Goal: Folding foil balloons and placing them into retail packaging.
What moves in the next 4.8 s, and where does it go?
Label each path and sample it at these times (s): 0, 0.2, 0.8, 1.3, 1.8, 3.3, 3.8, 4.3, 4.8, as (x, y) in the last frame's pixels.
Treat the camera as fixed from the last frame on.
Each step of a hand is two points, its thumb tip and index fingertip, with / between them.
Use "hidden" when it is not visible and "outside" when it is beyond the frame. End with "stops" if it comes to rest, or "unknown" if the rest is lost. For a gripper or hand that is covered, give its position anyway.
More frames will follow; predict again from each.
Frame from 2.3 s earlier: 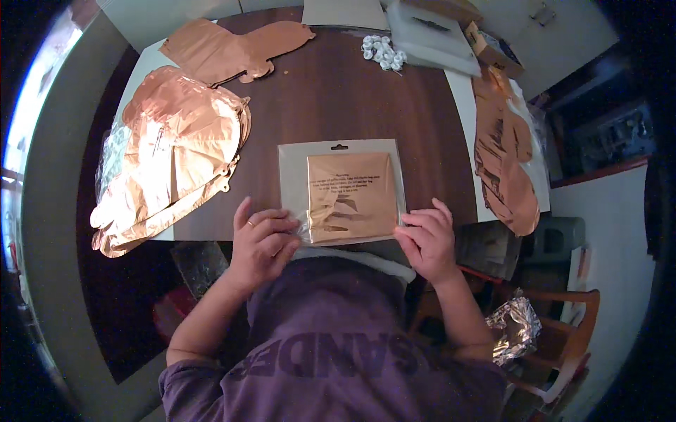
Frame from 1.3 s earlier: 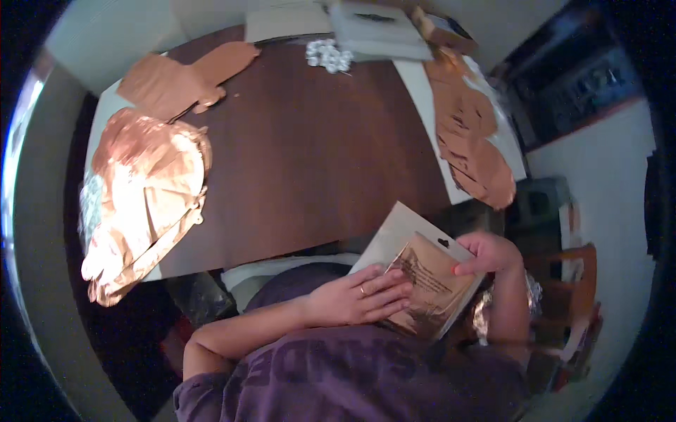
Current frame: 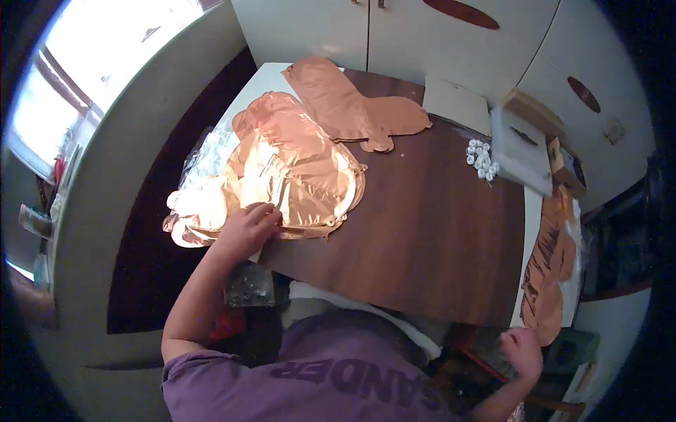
rose-gold letter A foil balloon: (277, 174) (276, 176) (279, 170) (270, 145) (356, 201) (441, 243) (360, 247) stops
rose-gold curved foil balloon: (549, 264) (549, 264) (549, 264) (549, 264) (549, 264) (539, 261) (536, 256) (543, 265) hidden
left hand: (275, 232)/(279, 213) (277, 234)/(279, 216) (281, 222)/(277, 212) (289, 222)/(296, 203) (292, 199)/(283, 158) (416, 224)/(427, 195) (480, 227)/(490, 212) (537, 256)/(541, 225) (529, 259)/(539, 223)
right hand: (503, 338)/(505, 341) (436, 288)/(438, 283) (313, 216)/(318, 204) (304, 158)/(311, 156) (438, 253)/(434, 256) (547, 227)/(548, 229) (539, 222)/(540, 228) (562, 240)/(562, 243) unknown

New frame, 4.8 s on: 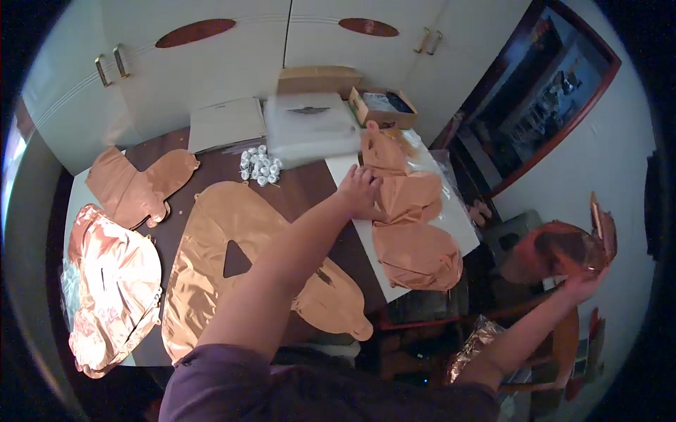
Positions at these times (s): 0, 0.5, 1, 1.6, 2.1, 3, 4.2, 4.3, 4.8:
rose-gold curved foil balloon: (565, 248) (311, 224) (247, 276) (241, 269) (238, 280) stops
left hand: (384, 218)/(377, 177) (239, 251)/(237, 227) (201, 305)/(191, 278) (176, 273)/(166, 253) (155, 217)/(157, 206) (163, 200)/(165, 197) (150, 182)/(154, 183) (137, 171)/(142, 173) (154, 186)/(156, 185)
right hand: (605, 267)/(604, 251) (380, 179)/(370, 190) (220, 253)/(226, 247) (232, 246)/(228, 231) (178, 210)/(177, 206) (170, 195)/(171, 188) (163, 208)/(164, 186) (165, 212)/(177, 182) (149, 191)/(154, 189)

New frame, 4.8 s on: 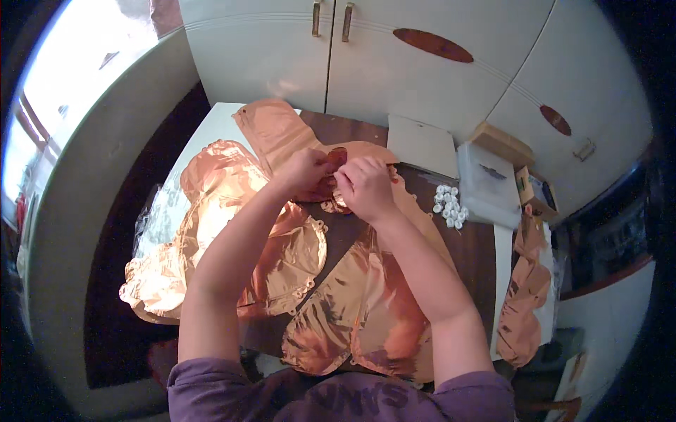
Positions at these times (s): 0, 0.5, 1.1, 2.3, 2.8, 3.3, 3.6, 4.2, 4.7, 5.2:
rose-gold angular foil balloon: (312, 150) (317, 135) (270, 42) (431, 328) (423, 333) (412, 329) (414, 330) (417, 326) (424, 324) (431, 323)
left hand: (331, 166)/(328, 165) (300, 114)/(294, 111) (260, 67)/(265, 58) (360, 332)/(373, 298) (362, 328)/(373, 298) (348, 343)/(364, 318) (352, 339)/(368, 315) (351, 337)/(367, 312) (377, 337)/(394, 311) (394, 340)/(408, 319)
right hand: (338, 174)/(345, 175) (330, 194)/(348, 170) (346, 165)/(367, 122) (423, 367)/(424, 357) (406, 393)/(413, 382) (422, 371)/(424, 359) (429, 368)/(439, 353) (436, 363)/(442, 354) (437, 364)/(447, 352) (444, 362)/(451, 349)

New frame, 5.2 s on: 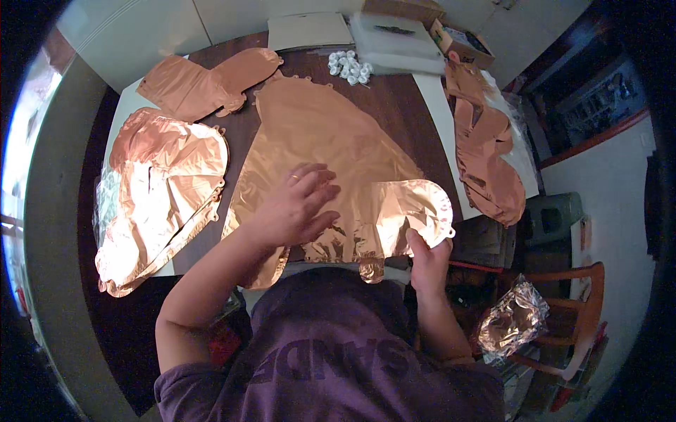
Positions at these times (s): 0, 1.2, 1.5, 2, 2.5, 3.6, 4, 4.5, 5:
rose-gold angular foil balloon: (336, 169) (333, 164) (333, 164) (333, 161) (334, 165) (323, 157) (325, 155) (324, 164) (317, 167)
left hand: (332, 217)/(336, 188) (335, 225)/(356, 182) (331, 216)/(357, 181) (340, 192)/(354, 172) (349, 217)/(366, 186) (325, 214)/(316, 172) (327, 213)/(317, 171) (293, 204)/(284, 163) (280, 223)/(271, 186)
right hand: (409, 232)/(413, 215) (376, 219)/(375, 194) (372, 224)/(369, 194) (373, 225)/(368, 194) (377, 249)/(370, 210) (357, 133)/(364, 125) (355, 139)/(349, 117) (347, 156)/(340, 124) (341, 158)/(339, 126)

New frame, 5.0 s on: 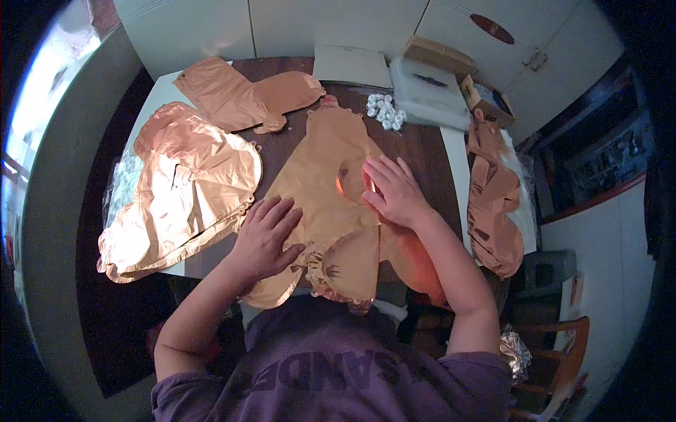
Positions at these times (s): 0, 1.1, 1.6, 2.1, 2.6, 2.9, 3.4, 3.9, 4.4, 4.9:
rose-gold letter A foil balloon: (272, 285) (272, 285) (272, 285) (272, 285) (396, 226) (368, 234) (340, 242) (335, 229) (336, 229) (341, 235)
rose-gold angular foil balloon: (343, 200) (347, 191) (346, 190) (347, 185) (344, 169) (342, 159) (338, 139) stops
left hand: (300, 247)/(298, 210) (348, 232)/(350, 188) (348, 230)/(349, 188) (340, 234)/(340, 189) unknown
right hand: (365, 196)/(368, 165) (370, 187)/(365, 164) (365, 188)/(364, 162) (364, 188)/(364, 157) (420, 231)/(436, 226) (372, 241)/(371, 232) (348, 220)/(356, 184) (358, 207)/(370, 169) (355, 190)/(366, 154) (358, 192)/(367, 153)

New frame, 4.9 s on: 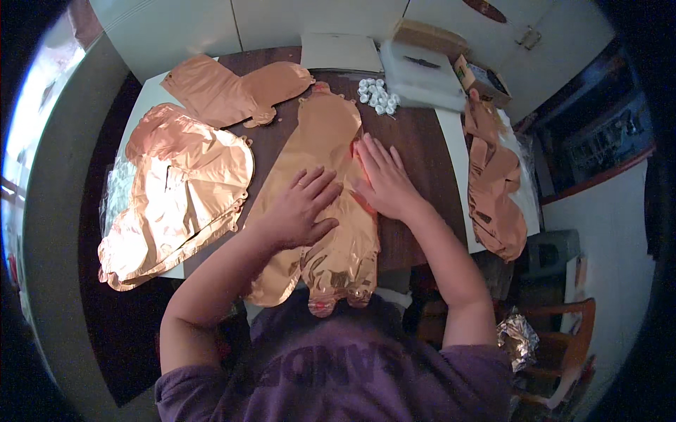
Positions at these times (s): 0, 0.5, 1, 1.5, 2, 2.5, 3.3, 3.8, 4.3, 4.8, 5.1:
rose-gold letter A foil balloon: (336, 227) (329, 236) (330, 231) (334, 215) (318, 220) (312, 216) (344, 202) (335, 200) (337, 205) stops
rose-gold angular foil balloon: (327, 124) (323, 126) (328, 122) (324, 115) (328, 120) (321, 125) (332, 117) (308, 119) (315, 122) (314, 124) (321, 122)
left hand: (334, 223)/(337, 184) (332, 224)/(334, 183) (342, 200)/(346, 165) (362, 155)/(362, 132) (305, 170)/(302, 145) (270, 295)/(270, 295) (356, 216)/(324, 174) (343, 224)/(317, 182) unknown
right hand: (353, 181)/(361, 140) (355, 236)/(362, 191) (353, 244)/(359, 199) unknown

